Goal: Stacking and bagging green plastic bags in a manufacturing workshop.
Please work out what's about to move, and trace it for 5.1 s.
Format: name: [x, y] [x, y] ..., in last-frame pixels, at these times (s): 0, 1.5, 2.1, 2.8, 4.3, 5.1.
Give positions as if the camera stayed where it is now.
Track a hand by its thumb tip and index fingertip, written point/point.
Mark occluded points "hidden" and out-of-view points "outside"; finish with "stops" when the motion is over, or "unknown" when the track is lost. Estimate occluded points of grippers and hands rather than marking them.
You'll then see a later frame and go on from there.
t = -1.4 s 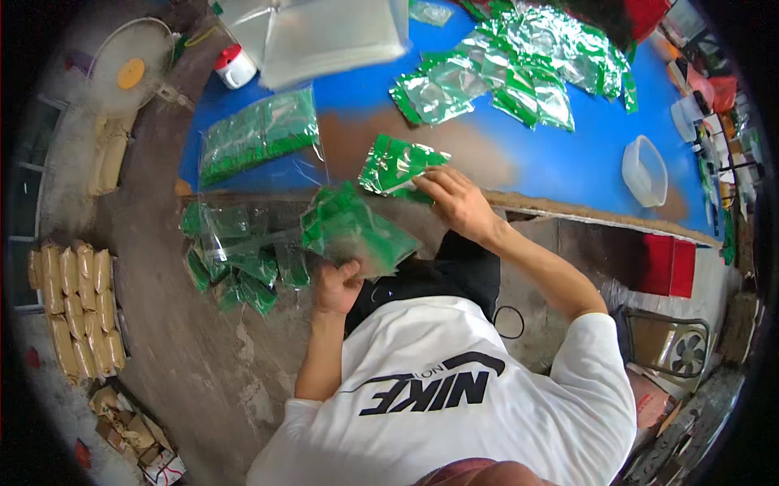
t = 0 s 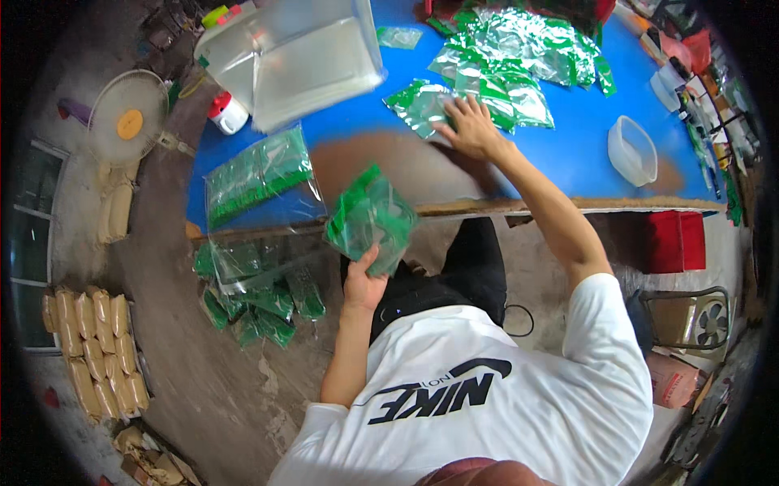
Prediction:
stack of green plastic bags: [371, 221] [378, 232] [367, 236] [369, 208] [362, 221] [350, 255]
loose pile of shiny green plastic bags: [469, 107] [453, 121] [455, 129] [446, 142] stops
green and clear plastic bag: hidden hidden [433, 123] [410, 189] hidden hidden
left hand: [374, 249]/[373, 230] [376, 261]/[377, 241] [362, 271]/[362, 250] [365, 244]/[369, 219] [360, 254]/[363, 235] [347, 292]/[350, 259]
right hand: [437, 125]/[447, 102] [461, 158]/[479, 131] [437, 146]/[444, 134] [430, 185]/[416, 178] [416, 231]/[403, 204] [438, 205]/[432, 194]

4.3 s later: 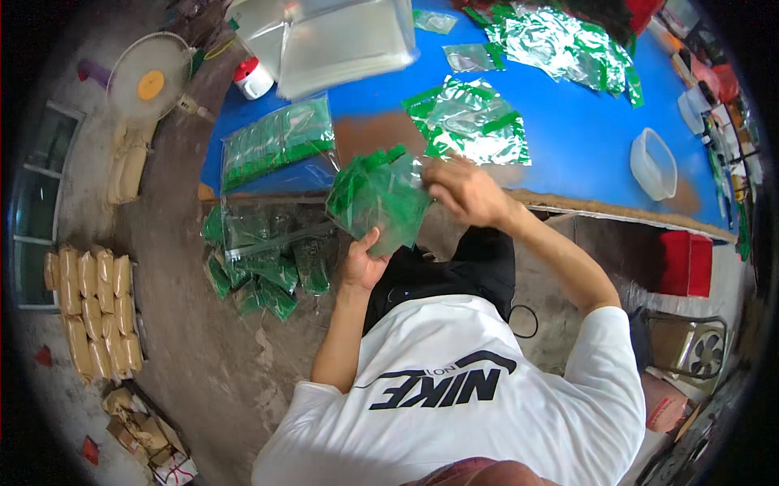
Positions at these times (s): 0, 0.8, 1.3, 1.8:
stack of green plastic bags: [379, 198] [364, 232] [345, 209] [380, 206]
left hand: [373, 231]/[378, 213] [357, 269]/[362, 236] [335, 249]/[341, 221] [361, 240]/[367, 219]
right hand: [432, 213]/[421, 186] [456, 189]/[451, 177] [414, 148]/[429, 120] [439, 188]/[456, 169]

